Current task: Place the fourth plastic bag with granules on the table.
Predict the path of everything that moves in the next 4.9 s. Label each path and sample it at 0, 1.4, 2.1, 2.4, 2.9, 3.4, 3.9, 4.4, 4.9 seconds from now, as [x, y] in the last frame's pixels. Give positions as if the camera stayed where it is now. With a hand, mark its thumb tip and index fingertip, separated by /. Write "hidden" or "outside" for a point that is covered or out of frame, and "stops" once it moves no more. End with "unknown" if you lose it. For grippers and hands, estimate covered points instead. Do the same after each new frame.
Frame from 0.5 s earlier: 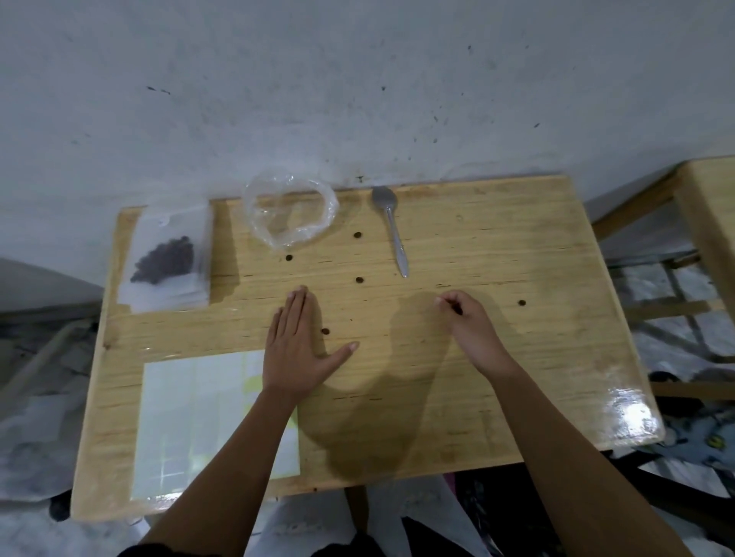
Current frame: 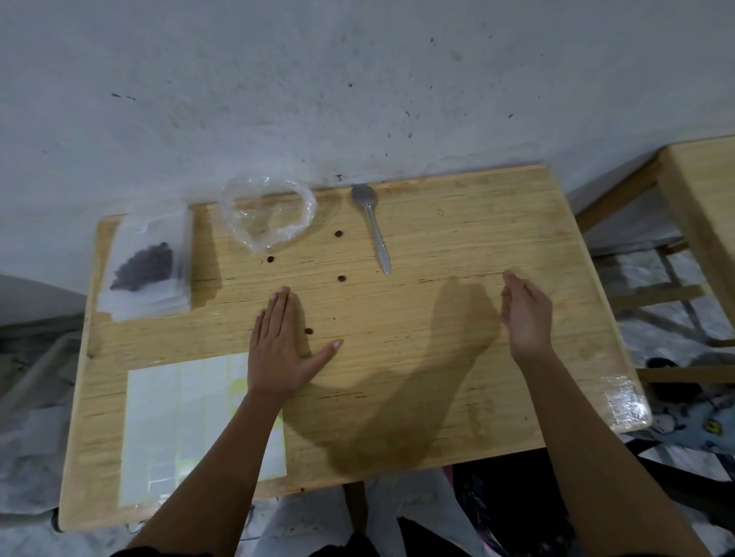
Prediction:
left hand: [338, 343]/[290, 294] [313, 356]/[268, 312] [304, 353]/[269, 306] [312, 329]/[275, 289] [314, 311]/[270, 276] [310, 306]/[259, 275] [309, 306]/[256, 273] [309, 306]/[257, 274] [303, 306]/[255, 274]
right hand: [506, 275]/[502, 292] [323, 309]/[322, 327] [306, 322]/[310, 324] [327, 290]/[323, 292] [335, 261]/[337, 273] [339, 278]/[339, 277] [335, 235]/[335, 251] [332, 235]/[333, 227] [318, 256]/[318, 256]

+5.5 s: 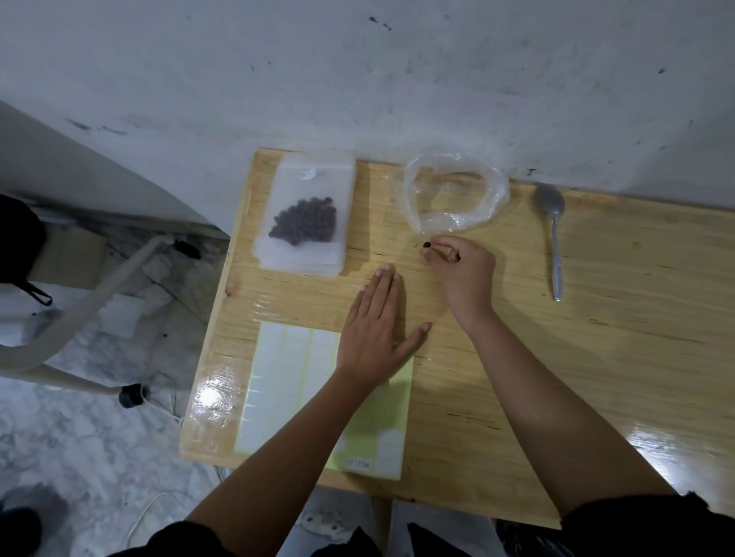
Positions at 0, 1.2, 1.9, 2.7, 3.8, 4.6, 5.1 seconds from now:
clear plastic bag with rolled rim: [455, 193] [455, 193] [455, 193] [455, 193] [457, 199] outside outside
left hand: [427, 322]/[392, 274] [427, 324]/[393, 275] [428, 323]/[396, 271] [428, 319]/[398, 273] [415, 189]/[414, 157] outside outside
right hand: [423, 247]/[430, 236] [441, 248]/[440, 239] [487, 274]/[482, 280] [450, 295]/[453, 297] [543, 324]/[546, 332] outside outside

